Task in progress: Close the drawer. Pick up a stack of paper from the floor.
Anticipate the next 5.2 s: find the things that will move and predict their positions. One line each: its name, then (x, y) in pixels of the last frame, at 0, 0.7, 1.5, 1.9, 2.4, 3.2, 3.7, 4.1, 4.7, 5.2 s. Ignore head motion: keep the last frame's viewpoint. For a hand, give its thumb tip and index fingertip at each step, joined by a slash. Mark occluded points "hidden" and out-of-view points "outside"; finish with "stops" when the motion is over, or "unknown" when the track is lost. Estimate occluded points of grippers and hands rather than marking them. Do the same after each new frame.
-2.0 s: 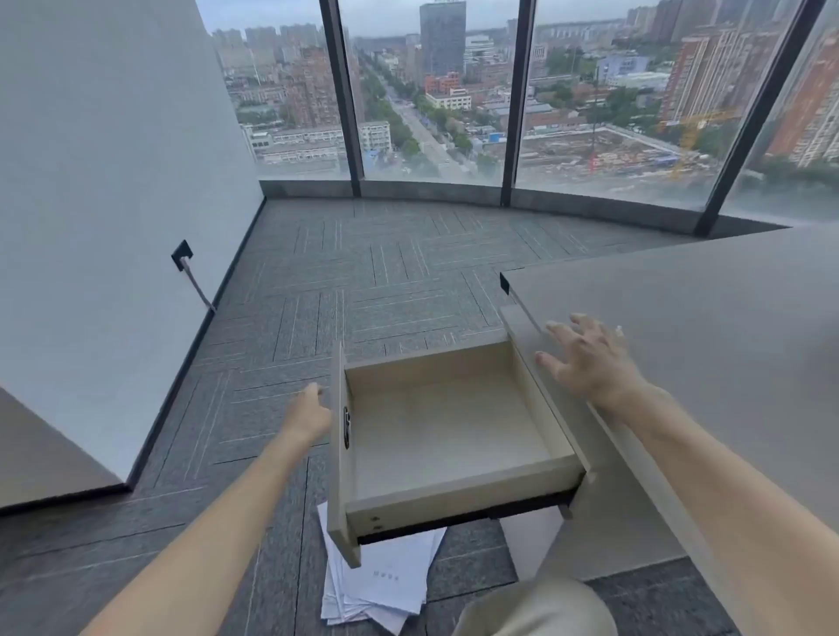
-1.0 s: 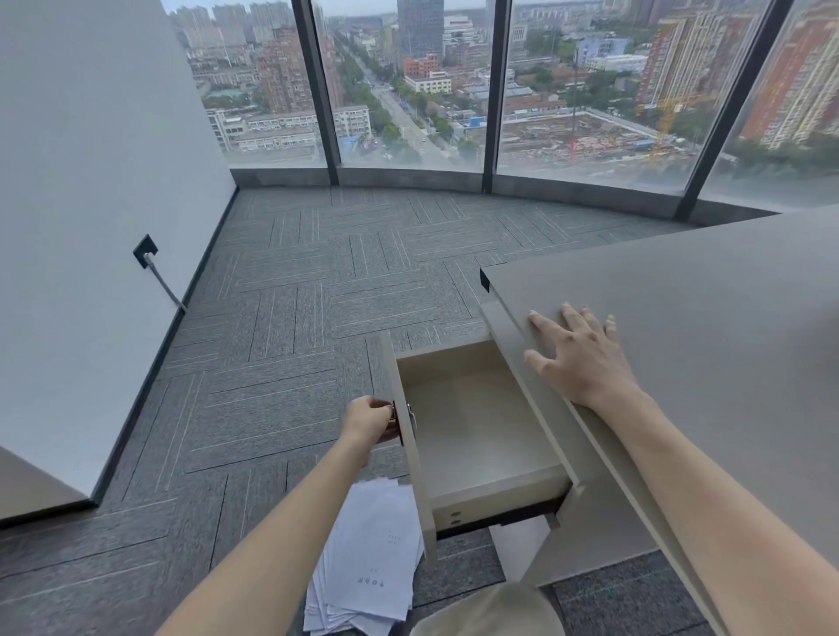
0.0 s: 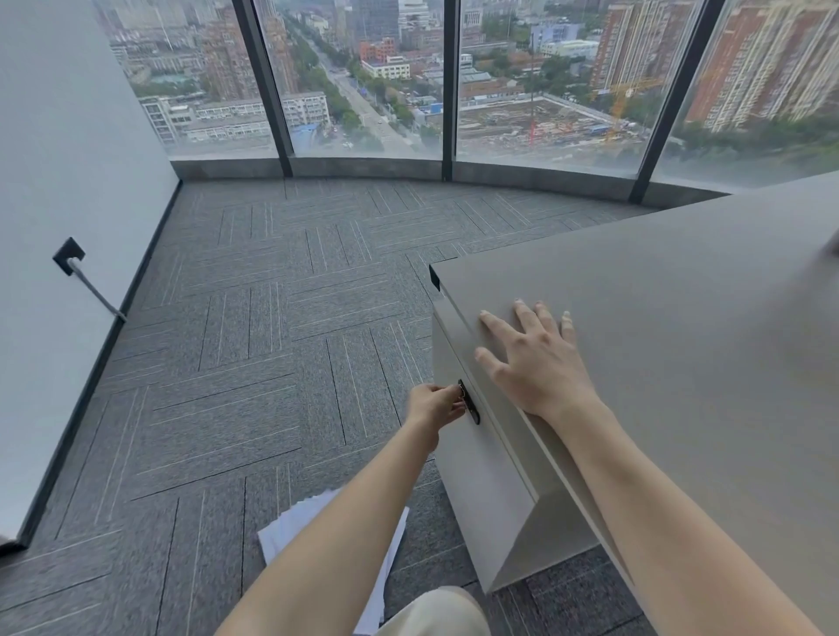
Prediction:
stack of white paper: (374, 561) (374, 561) (374, 561) (374, 561) (374, 561) (374, 561) (374, 561) (374, 561) (345, 561) (345, 560)
left hand: (463, 388)/(460, 395) (464, 389)/(462, 392) (451, 386)/(462, 402) (398, 399)/(390, 413) (244, 453)/(246, 460) (198, 517)/(197, 514) (264, 539)/(257, 542) (278, 572)/(270, 573) (272, 572)/(272, 555) (286, 573)/(280, 576)
right hand: (479, 348)/(484, 309) (481, 348)/(483, 310) (481, 349)/(485, 311) (482, 353)/(486, 316) (322, 447)/(347, 394) (264, 479)/(286, 453) (325, 503)/(340, 498) (364, 536)/(379, 534) (359, 549)/(381, 529) (374, 540)/(376, 537)

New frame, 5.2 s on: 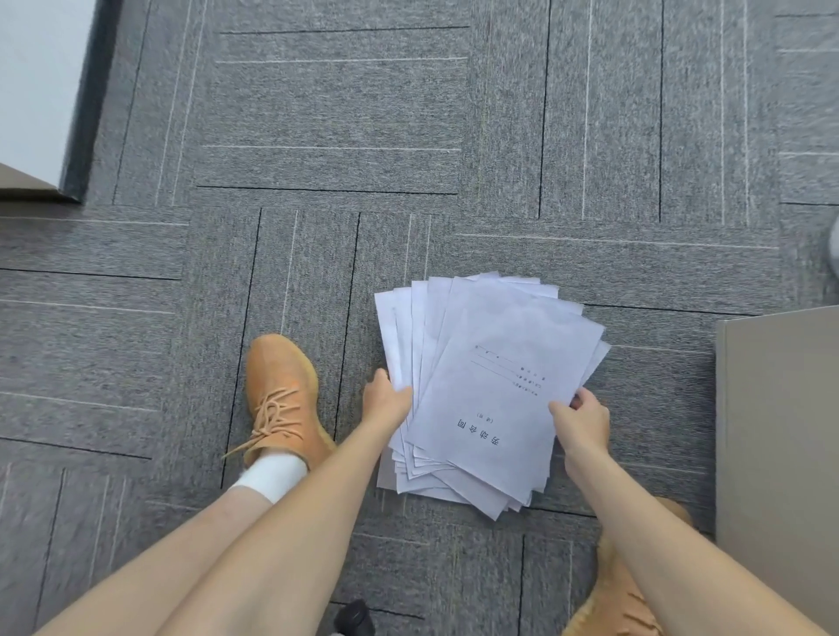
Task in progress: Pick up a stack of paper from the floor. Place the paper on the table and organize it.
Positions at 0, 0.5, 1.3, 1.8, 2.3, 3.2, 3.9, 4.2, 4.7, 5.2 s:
stack of white paper: (485, 391) (480, 385) (479, 396) (520, 308) hidden hidden hidden hidden hidden hidden
left hand: (406, 391)/(395, 384) (426, 389)/(394, 383) (415, 402)/(415, 373) (409, 327)/(412, 277) unknown
right hand: (555, 407)/(554, 397) (545, 409)/(549, 390) (547, 415)/(548, 410) (633, 345)/(625, 317) unknown

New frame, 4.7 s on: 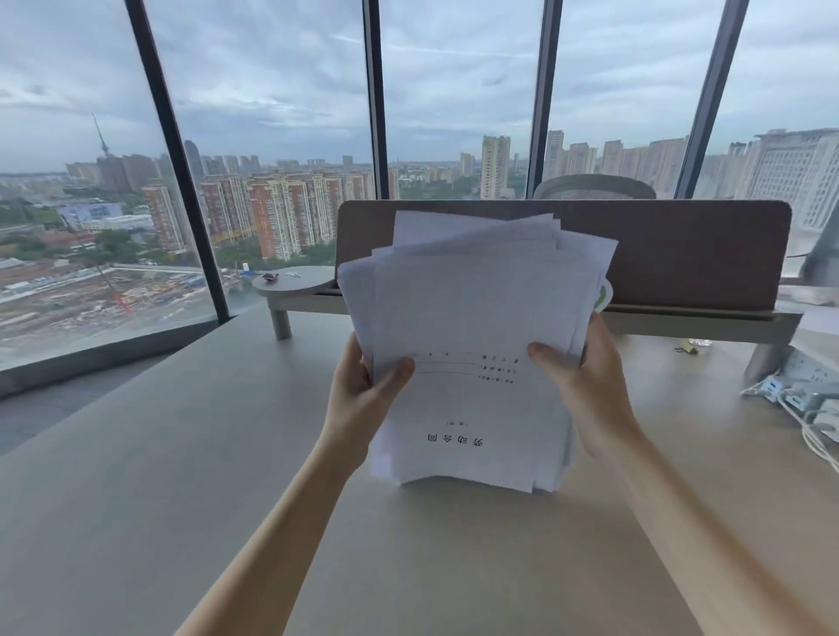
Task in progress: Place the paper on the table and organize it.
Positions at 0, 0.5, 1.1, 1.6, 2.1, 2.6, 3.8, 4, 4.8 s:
stack of white paper: (472, 354) (478, 366) (476, 353) (472, 351) (466, 352) (472, 352) (298, 391) (262, 403) (240, 385)
left hand: (411, 366)/(398, 330) (416, 347)/(422, 327) (415, 351)/(417, 330) (418, 348)/(416, 325) (418, 354)/(418, 327) (421, 370)/(426, 349) (217, 424)/(230, 427) (185, 429)/(205, 415) (174, 384)/(180, 376)
right hand: (534, 352)/(544, 316) (531, 322)/(552, 287) (521, 340)/(535, 314) (520, 318)/(535, 282) (513, 278)/(507, 235) (522, 328)/(527, 309) (361, 407)/(342, 396) (322, 414)/(308, 401) (291, 376)/(282, 378)

